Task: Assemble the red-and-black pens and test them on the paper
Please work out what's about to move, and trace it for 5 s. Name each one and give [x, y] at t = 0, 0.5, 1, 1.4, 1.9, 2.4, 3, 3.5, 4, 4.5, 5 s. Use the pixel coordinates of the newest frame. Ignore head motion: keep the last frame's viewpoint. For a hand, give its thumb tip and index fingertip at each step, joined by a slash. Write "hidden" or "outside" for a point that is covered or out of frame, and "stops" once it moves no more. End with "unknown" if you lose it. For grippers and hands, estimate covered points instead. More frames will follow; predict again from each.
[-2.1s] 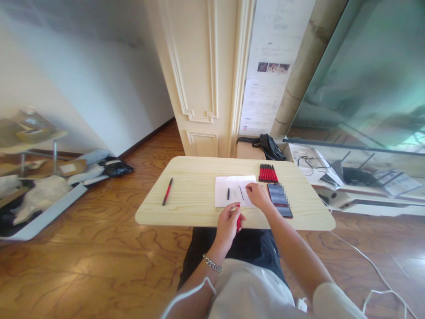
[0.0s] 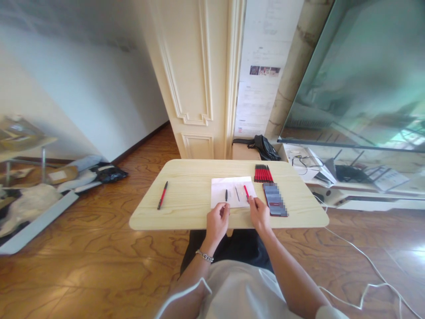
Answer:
red-and-black pen (barrel): [247, 193] [247, 194] [246, 193] [231, 201] [228, 201] stops
right hand: [252, 198]/[248, 204] [245, 187]/[248, 191] [246, 187]/[246, 192] [235, 200]/[233, 199] [242, 193]/[242, 190] [245, 191]/[243, 191] [246, 190]/[244, 190] [237, 190]/[234, 189] [236, 194]/[233, 193] [237, 199]/[233, 196] [237, 192]/[239, 192]

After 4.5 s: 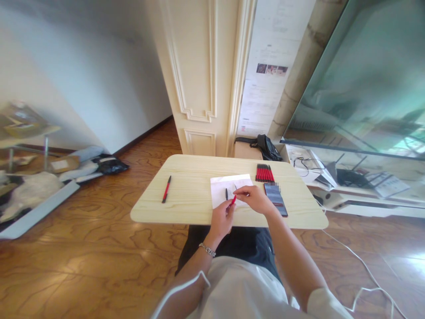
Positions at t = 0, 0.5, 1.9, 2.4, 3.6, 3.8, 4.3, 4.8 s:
right hand: [239, 197]/[234, 194] [238, 191]/[240, 191] [242, 182]/[242, 182] [240, 186]/[239, 186] [232, 193]/[233, 194] [237, 186]/[235, 186] [241, 178]/[239, 179] [239, 181]/[238, 181]

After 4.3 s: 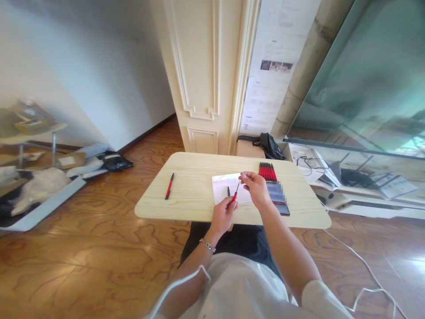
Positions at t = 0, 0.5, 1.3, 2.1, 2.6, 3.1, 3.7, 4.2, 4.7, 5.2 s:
red-and-black pen (barrel): [233, 199] [233, 200] [232, 200] [233, 200] [233, 200] [234, 198] [236, 196] [241, 201] [242, 203] [241, 205]
black pen grip tip: [228, 191] [228, 191] [228, 191] [241, 176] [242, 173] [238, 185] [241, 185] [244, 191] stops
left hand: [236, 203]/[238, 200] [236, 203]/[239, 200] [236, 203]/[238, 201] [235, 203]/[237, 200] [236, 203]/[239, 201] [236, 203]/[239, 201] [236, 203]/[236, 205] [242, 207]/[242, 208] stops
right hand: [243, 176]/[241, 177] [241, 179]/[240, 179] [238, 189]/[236, 189] [241, 178]/[239, 179] [244, 173]/[244, 172] [239, 185]/[239, 183] [240, 189]/[240, 188] [247, 188]/[242, 188] [245, 191]/[245, 193] [245, 192]/[240, 192]

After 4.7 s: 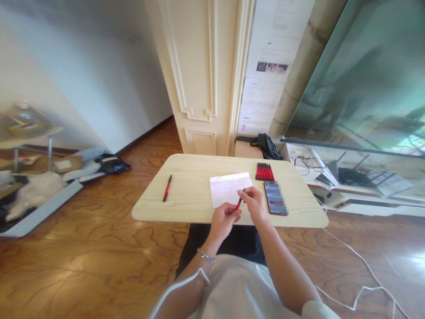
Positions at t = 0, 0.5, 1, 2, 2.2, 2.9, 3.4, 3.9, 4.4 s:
red-and-black pen (barrel): [239, 204] [239, 206] [238, 206] [261, 194] [261, 195] [262, 193] [263, 192] [253, 188] [251, 192]
left hand: [241, 210]/[239, 210] [241, 211]/[241, 212] [240, 212]/[239, 214] [220, 199]/[221, 195] [219, 200]/[222, 196] [226, 204]/[229, 201] stops
right hand: [242, 191]/[242, 194] [242, 193]/[238, 193] [239, 194]/[238, 197] [277, 182]/[269, 186] [272, 182]/[268, 187] [276, 175]/[267, 180] [272, 174]/[264, 180] [252, 184]/[250, 188] [244, 193]/[243, 195]

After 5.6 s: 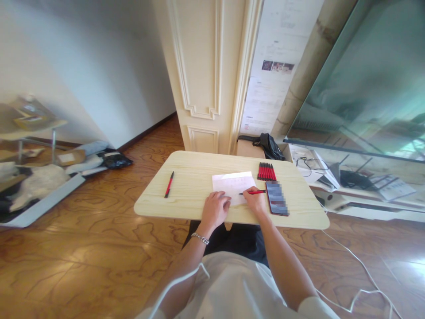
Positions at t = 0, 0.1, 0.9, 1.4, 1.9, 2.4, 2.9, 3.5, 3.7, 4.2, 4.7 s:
red-and-black pen (barrel): [253, 191] [253, 191] [255, 192] [253, 192] [254, 192] [253, 193] [252, 194] [254, 193] [256, 193] [266, 193] [268, 191]
right hand: [247, 193]/[246, 195] [247, 193]/[246, 195] [247, 192]/[247, 194] [247, 193]/[246, 195] [247, 193]/[247, 194] [246, 193]/[245, 195] [246, 194]/[246, 196] [247, 194]/[246, 195] [250, 191]/[249, 194] [278, 182]/[264, 188] [283, 179]/[267, 182]

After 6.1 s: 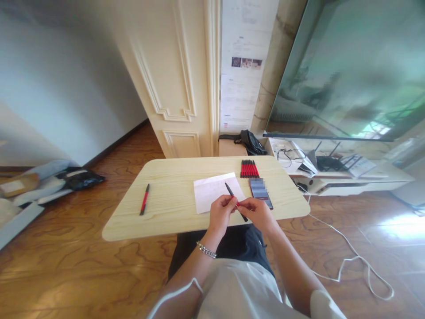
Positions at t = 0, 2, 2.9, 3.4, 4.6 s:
red-and-black pen (barrel): [236, 202] [256, 169] stops
red-and-black pen: [145, 199] [146, 198] [197, 192] [221, 199] [219, 204]
left hand: [236, 200]/[236, 202] [154, 202]/[147, 203] [193, 202]/[194, 199] [215, 208]/[215, 206] [202, 207]/[202, 206]
right hand: [239, 208]/[238, 208] [261, 166]/[260, 167] [220, 202]/[217, 198] [222, 198]/[220, 199] [230, 199]/[229, 204]

